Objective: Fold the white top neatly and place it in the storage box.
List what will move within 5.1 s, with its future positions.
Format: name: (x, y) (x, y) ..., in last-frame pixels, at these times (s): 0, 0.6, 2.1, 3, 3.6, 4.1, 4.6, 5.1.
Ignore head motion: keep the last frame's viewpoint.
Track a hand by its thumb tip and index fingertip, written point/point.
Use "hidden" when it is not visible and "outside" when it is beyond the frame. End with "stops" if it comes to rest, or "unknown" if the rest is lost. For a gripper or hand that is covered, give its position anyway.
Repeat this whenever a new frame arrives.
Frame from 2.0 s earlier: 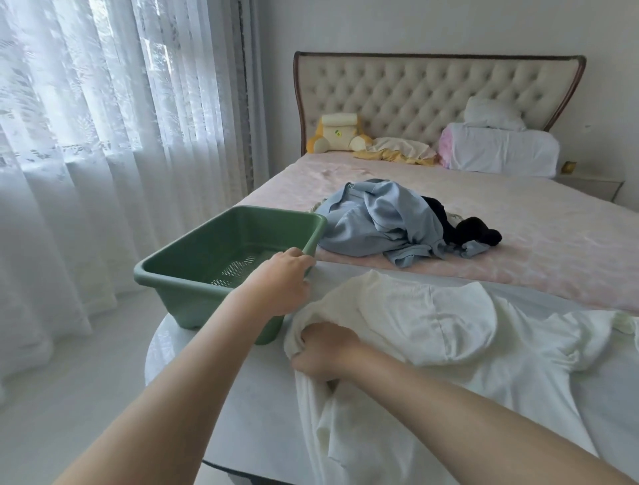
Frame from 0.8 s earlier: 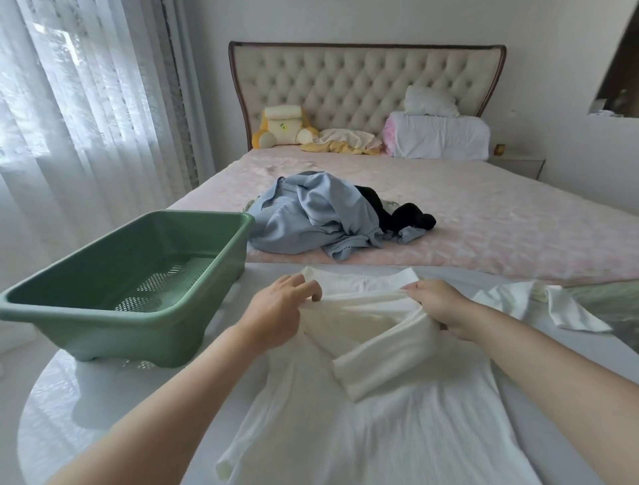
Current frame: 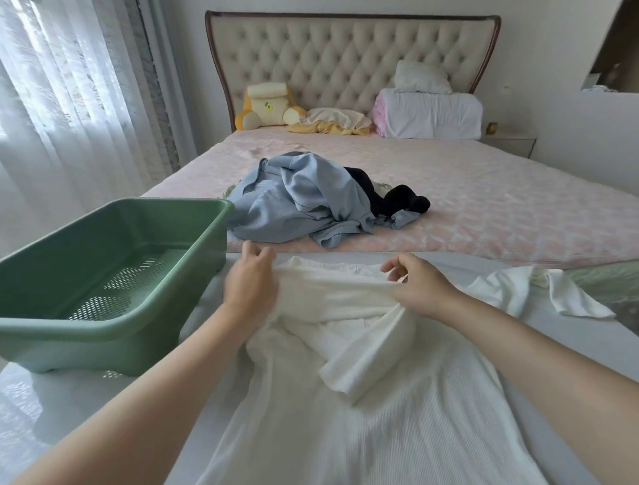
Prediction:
white long-sleeved top: (364, 380) (367, 382) (370, 384) (368, 385) (362, 369) (364, 372) (365, 379) (392, 373)
left hand: (264, 273)/(269, 262) (277, 308)/(296, 314) (284, 315)/(306, 292) (249, 301)/(274, 303) (250, 277)/(258, 270) (281, 316)/(311, 280) (291, 314)/(306, 292) (419, 288)/(422, 280)
right hand: (395, 289)/(385, 276) (417, 301)/(410, 310) (414, 309)/(409, 309) (440, 303)/(435, 316) (419, 285)/(412, 285) (416, 329)/(404, 305) (442, 337)/(420, 314) (512, 301)/(500, 295)

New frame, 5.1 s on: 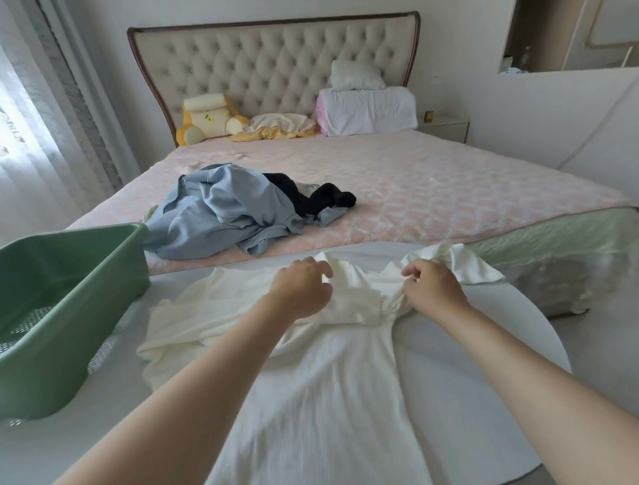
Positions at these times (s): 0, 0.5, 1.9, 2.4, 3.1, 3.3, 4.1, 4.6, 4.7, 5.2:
white long-sleeved top: (310, 365) (322, 357) (305, 360) (282, 379) (283, 375) (281, 374) (280, 373) (279, 377) (276, 377) (283, 371)
left hand: (324, 281)/(331, 273) (393, 292)/(397, 280) (310, 270)/(298, 245) (214, 327)/(208, 344) (208, 326)/(220, 313) (198, 322)/(209, 313) (149, 324)/(157, 299) (168, 337)/(202, 310) (151, 335)/(198, 304) (174, 325)/(193, 309)
right hand: (412, 280)/(403, 275) (414, 272)/(409, 258) (331, 246)/(312, 246) (330, 295)/(311, 306) (342, 296)/(337, 301) (361, 245)/(357, 248) (343, 273)/(335, 264) (348, 304)/(338, 305) (368, 303)/(352, 309) (347, 293)/(335, 280)

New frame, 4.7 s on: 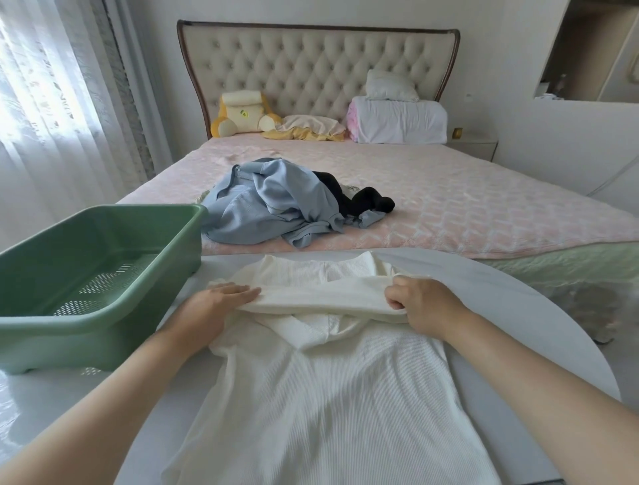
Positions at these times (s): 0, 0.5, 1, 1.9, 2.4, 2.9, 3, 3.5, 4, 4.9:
white long-sleeved top: (327, 362) (330, 359) (329, 355) (337, 345) (332, 351) (328, 343) (326, 343) (328, 343) (351, 330) (359, 325)
left hand: (213, 309)/(256, 286) (231, 303)/(247, 291) (238, 291)/(249, 282) (304, 309)/(292, 275) (249, 339)/(228, 333) (222, 292)/(216, 293) (234, 289)/(222, 295) (250, 264)/(246, 259) (289, 259)/(312, 255) (333, 264)/(327, 269)
right hand: (419, 303)/(404, 306) (398, 291)/(384, 279) (409, 290)/(395, 276) (337, 294)/(336, 270) (304, 307)/(292, 278) (288, 282)/(282, 278) (292, 282)/(290, 286) (293, 297)/(286, 281) (352, 279)/(326, 260) (355, 265)/(342, 247)

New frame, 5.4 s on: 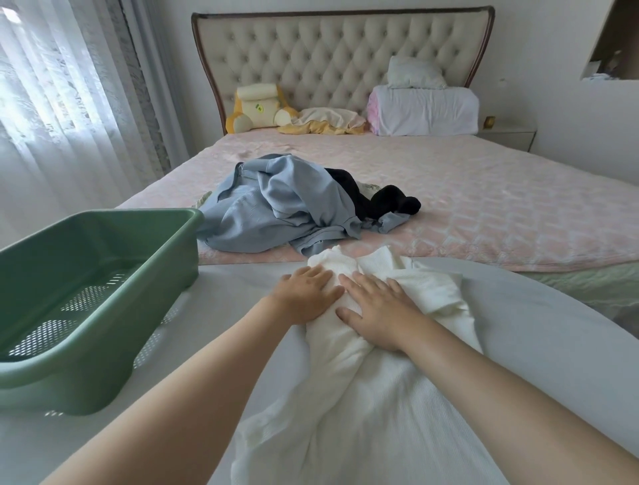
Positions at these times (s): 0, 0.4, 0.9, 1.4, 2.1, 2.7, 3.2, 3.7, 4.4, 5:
white long-sleeved top: (377, 365) (376, 397) (389, 417) (400, 426) (393, 426) (387, 432) (400, 426) (395, 390) (374, 380) (354, 361)
left hand: (339, 291)/(337, 284) (308, 357)/(293, 353) (278, 390)/(281, 391) outside outside/(306, 476) (355, 399)/(357, 351) (376, 340)/(371, 326) (397, 315)/(407, 289) (338, 255)/(336, 256) (306, 271)/(296, 265)
right hand: (339, 307)/(342, 272) (327, 336)/(327, 302) outside/(313, 477) (383, 410)/(396, 350) (385, 479)/(346, 395) (340, 424)/(345, 364) (427, 317)/(418, 299) (443, 301)/(470, 302) (353, 280)/(359, 263) (329, 313)/(325, 266)

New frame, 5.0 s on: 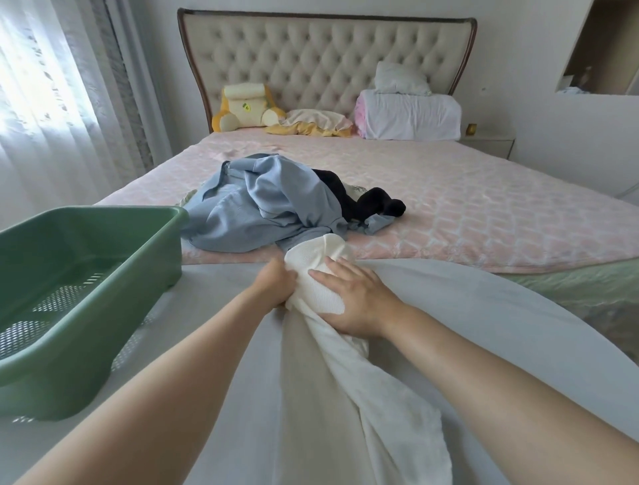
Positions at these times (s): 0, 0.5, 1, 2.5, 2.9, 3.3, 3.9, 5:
white long-sleeved top: (339, 360) (338, 360) (340, 380) (324, 411) (321, 419) (321, 430) (320, 392) (320, 356)
left hand: (293, 271)/(282, 265) (319, 274)/(327, 265) (305, 311)/(321, 303) (248, 384)/(290, 414) (301, 457)/(307, 383) outside/(314, 442) outside/(302, 460) (306, 419)/(266, 407)
right hand: (315, 313)/(311, 266) (305, 321)/(327, 263) (319, 323)/(330, 280) (312, 450)/(301, 366) (322, 468)/(323, 363) outside/(319, 464) (352, 442)/(384, 444) (356, 409)/(391, 413)

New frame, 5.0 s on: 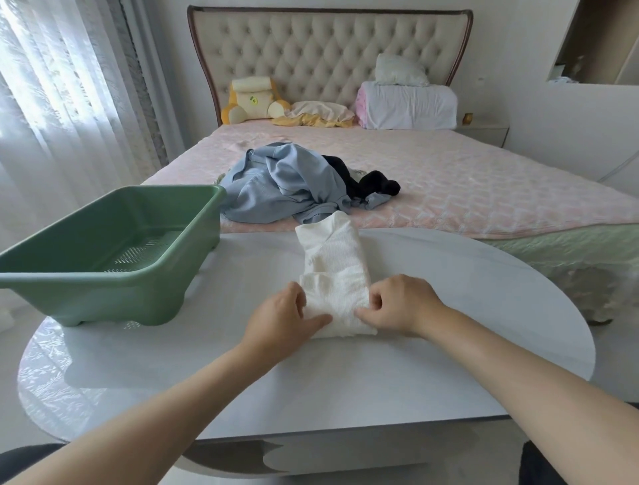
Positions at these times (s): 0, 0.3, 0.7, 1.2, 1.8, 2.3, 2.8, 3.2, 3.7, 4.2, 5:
white long-sleeved top: (334, 277) (335, 277) (336, 278) (336, 277) (337, 275) (335, 265) (335, 269) (340, 280) (339, 279) (336, 280) (349, 284)
left hand: (326, 316)/(299, 310) (318, 325)/(310, 328) (305, 338)/(297, 339) (313, 280)/(315, 278) (327, 333)/(324, 288) (307, 306)/(291, 309) (324, 317)/(324, 302) (317, 256)/(316, 270) (349, 302)/(347, 270) (321, 319)/(335, 280) (336, 261)/(341, 249)
right hand: (359, 310)/(382, 312) (364, 320)/(378, 324) (377, 311)/(390, 313) (351, 283)/(357, 280) (363, 290)/(364, 279) (380, 305)/(388, 303) (357, 318)/(349, 293) (361, 264)/(374, 283) (350, 259)/(357, 260) (357, 320)/(339, 273) (365, 255)/(358, 238)

